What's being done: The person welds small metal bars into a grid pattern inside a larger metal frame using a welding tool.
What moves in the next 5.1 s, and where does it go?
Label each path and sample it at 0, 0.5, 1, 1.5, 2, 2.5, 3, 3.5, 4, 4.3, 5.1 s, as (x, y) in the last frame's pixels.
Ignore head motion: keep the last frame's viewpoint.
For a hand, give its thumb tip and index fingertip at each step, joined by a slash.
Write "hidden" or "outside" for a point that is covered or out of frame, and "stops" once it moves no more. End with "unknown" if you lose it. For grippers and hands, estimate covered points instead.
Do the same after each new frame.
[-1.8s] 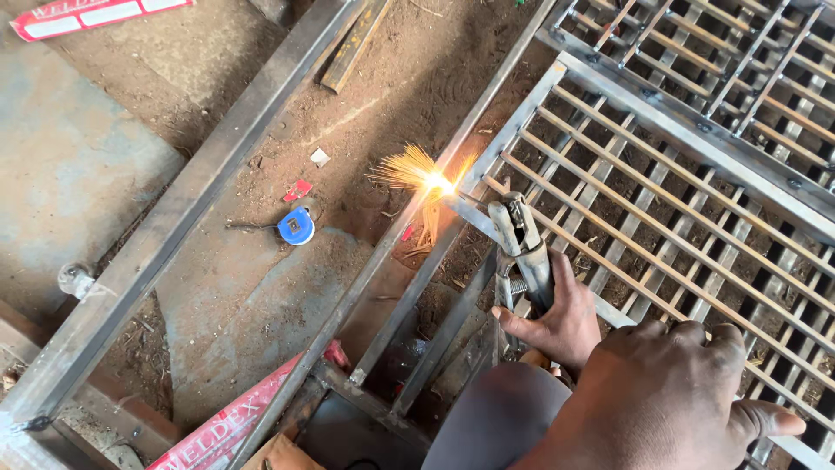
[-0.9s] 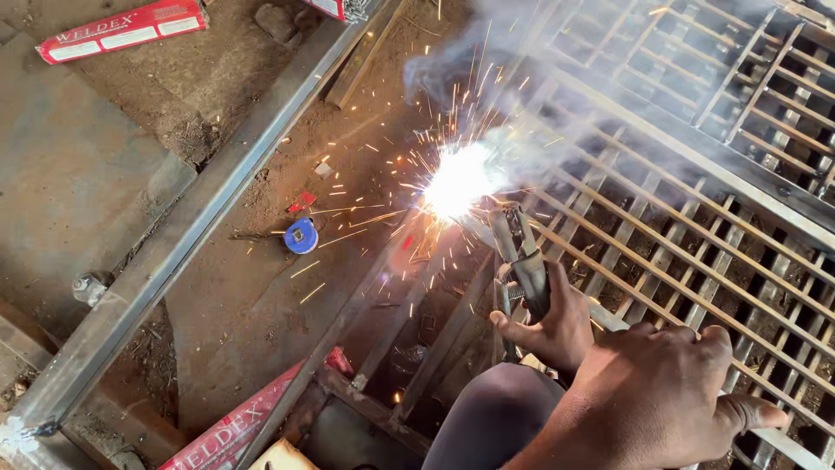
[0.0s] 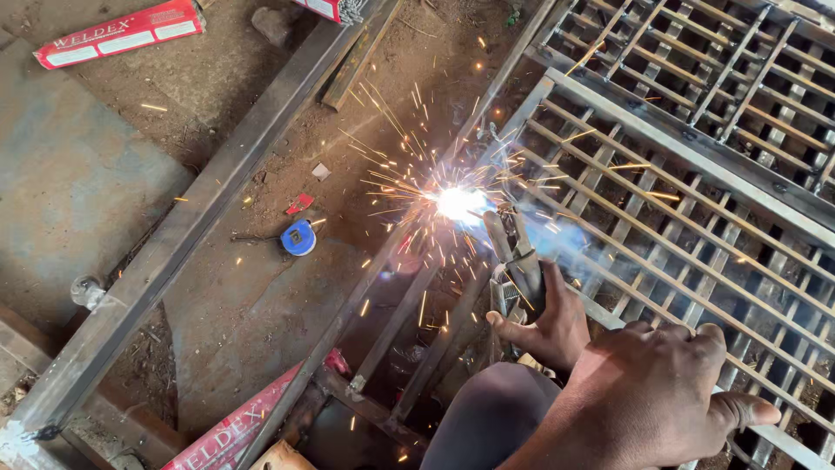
welding electrode holder: (519, 261) (518, 262) (518, 262) (516, 260) (516, 259) (531, 259) (543, 239) (533, 242) (526, 247) (524, 246) (521, 241)
left hand: (766, 413)/(695, 365) (773, 410)/(698, 364) (768, 413)/(694, 369) (777, 402)/(706, 344) (812, 362)/(745, 253) (787, 348)/(734, 230) outside/(798, 385) outside/(781, 387) outside/(780, 376) outside/(776, 377) outside/(773, 369)
right hand: (490, 319)/(529, 262) (487, 319)/(524, 265) (488, 318)/(526, 262) (488, 317)/(524, 261) (489, 317)/(528, 259) (499, 313)/(535, 263) (506, 288)/(543, 249) (499, 291)/(538, 249) (493, 295)/(528, 258) stops

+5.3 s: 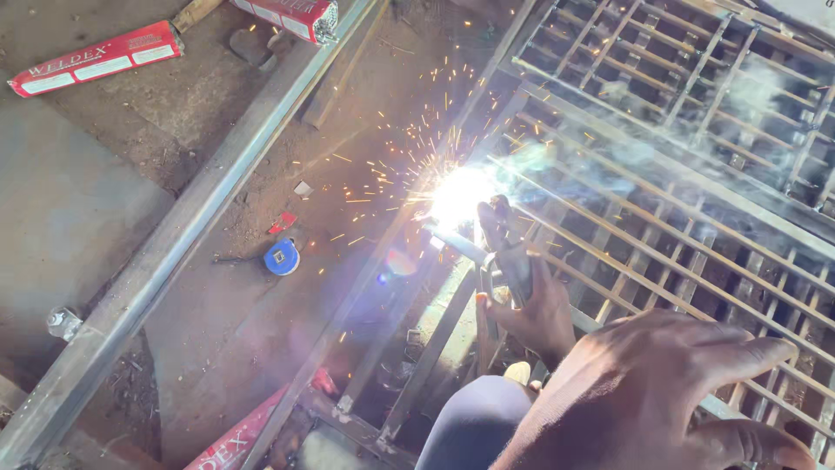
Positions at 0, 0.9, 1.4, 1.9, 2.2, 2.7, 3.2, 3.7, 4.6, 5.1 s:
welding electrode holder: (506, 249) (526, 226) (522, 228) (519, 225) (518, 225) (518, 222) (519, 216) (534, 200) (725, 192) (626, 155)
left hand: outside/(754, 366) outside/(755, 358) outside/(739, 367) outside/(739, 361) outside/(741, 359) outside/(744, 358) outside/(746, 355) (772, 469)/(744, 356) (773, 454)/(764, 371) (777, 438)/(741, 361)
right hand: (480, 301)/(512, 262) (493, 272)/(531, 231) (494, 270)/(525, 240) (489, 270)/(525, 239) (490, 270)/(527, 236) (490, 267)/(525, 236) (492, 263)/(526, 234) (508, 245)/(547, 212) (777, 148)/(744, 143) (579, 213)/(609, 181)

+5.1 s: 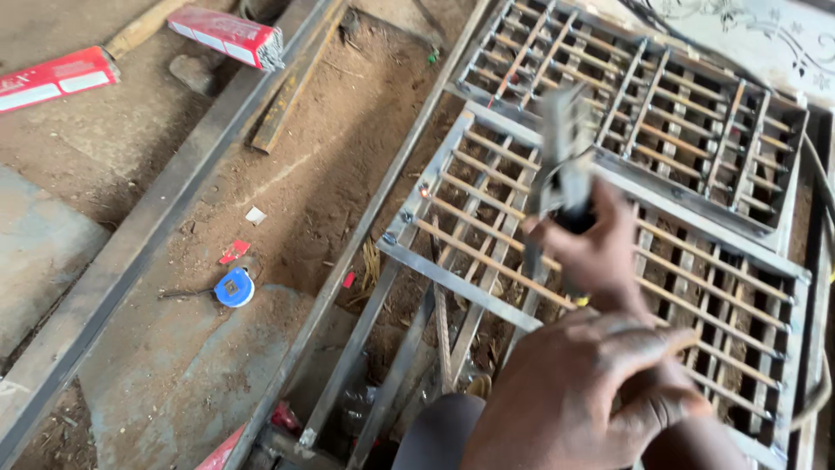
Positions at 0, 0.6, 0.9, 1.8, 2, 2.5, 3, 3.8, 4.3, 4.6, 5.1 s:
welding electrode holder: (566, 163) (498, 201) (489, 201) (489, 201) (487, 202) (486, 202) (488, 199) (505, 175) (506, 149) (505, 149) (510, 165)
left hand: (708, 409)/(675, 343) (671, 386)/(617, 313) (663, 394)/(612, 317) (671, 395)/(639, 312) (674, 397)/(639, 313) (666, 399)/(630, 317) (671, 399)/(639, 317) (660, 389)/(608, 318) (661, 390)/(608, 321) (654, 394)/(611, 324) (664, 413)/(617, 327)
right hand: (529, 219)/(554, 187) (470, 243)/(519, 197) (468, 244)/(511, 196) (473, 246)/(505, 196) (469, 244)/(509, 192) (468, 242)/(504, 192) (472, 242)/(503, 194) (486, 211)/(526, 176) (486, 183)/(523, 151) (487, 184)/(519, 154) (487, 180)/(514, 150)

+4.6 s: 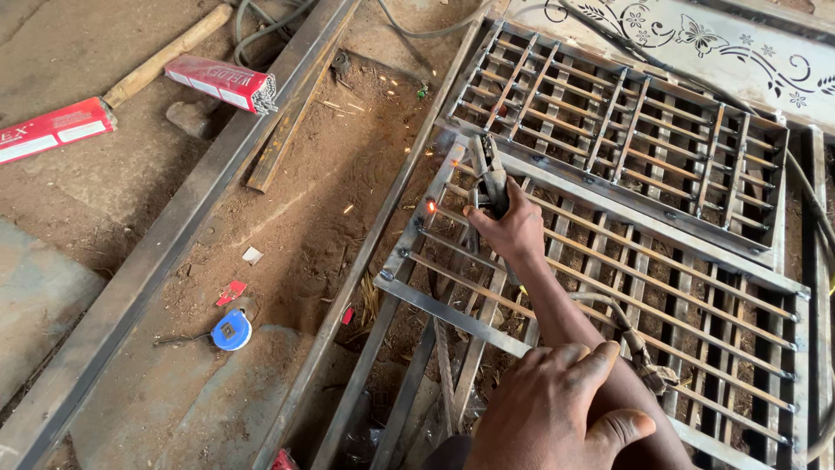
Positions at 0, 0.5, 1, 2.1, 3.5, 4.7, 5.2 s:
welding electrode holder: (492, 178) (497, 193) (494, 180) (491, 177) (480, 198) stops
left hand: (647, 418)/(603, 347) (658, 438)/(608, 351) (644, 434)/(603, 351) (646, 433)/(603, 347) (652, 435)/(608, 343) stops
right hand: (476, 212)/(506, 182) (476, 208)/(501, 179) (476, 214)/(494, 194) (474, 210)/(492, 189) (466, 234)/(502, 194) (471, 239)/(484, 205) (470, 231)/(483, 196)

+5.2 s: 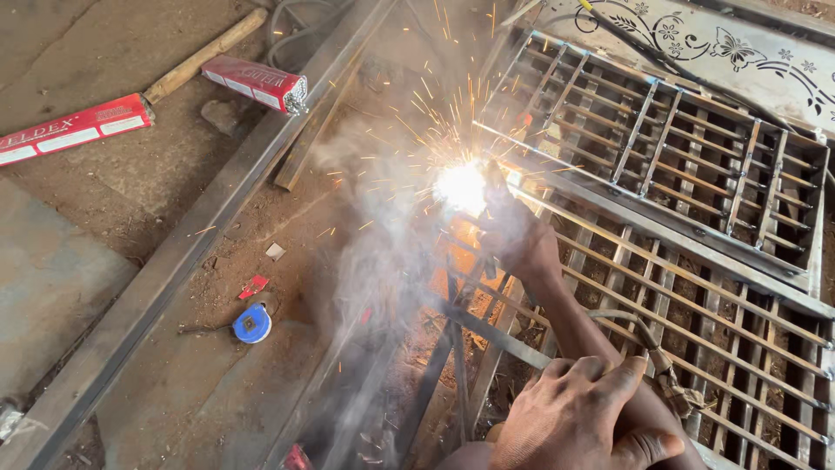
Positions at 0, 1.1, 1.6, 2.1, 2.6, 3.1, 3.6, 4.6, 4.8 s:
welding electrode holder: (500, 206) (520, 187) (523, 156) (515, 166) (517, 175) stops
left hand: (675, 449)/(629, 355) (665, 446)/(627, 368) (670, 438)/(636, 381) (663, 443)/(640, 373) (656, 444)/(639, 374) (664, 450)/(636, 374) (652, 440)/(638, 373) (667, 440)/(640, 368) (662, 432)/(637, 374)
right hand: (490, 235)/(503, 201) (501, 212)/(529, 189) (512, 184)/(522, 171) (504, 193)/(515, 172) (501, 194)/(517, 165) (505, 193)/(513, 174) (506, 194)/(514, 178) (509, 190)/(516, 178) (504, 196)/(522, 186)

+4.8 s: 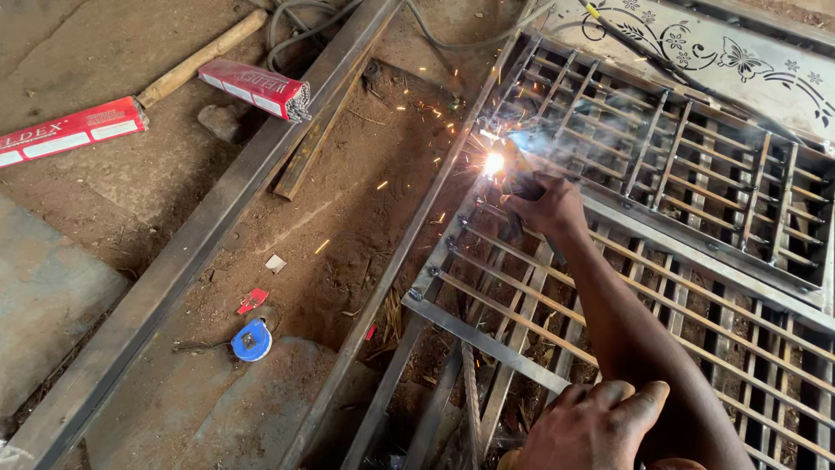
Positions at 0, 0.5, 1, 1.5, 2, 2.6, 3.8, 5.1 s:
welding electrode holder: (522, 178) (523, 179) (521, 179) (586, 240) (641, 271) (823, 446) hidden outside
left hand: (684, 452)/(652, 388) (687, 456)/(655, 386) (684, 453)/(652, 382) (691, 453)/(632, 369) (675, 465)/(628, 384) (482, 396)/(476, 350) (257, 106)/(254, 103) (558, 293)/(550, 292)
right hand: (509, 201)/(527, 192) (512, 202)/(519, 204) (508, 203)/(522, 184) (568, 242)/(576, 228) (637, 277)/(656, 265) (715, 411)/(695, 393) (679, 434)/(659, 409) outside

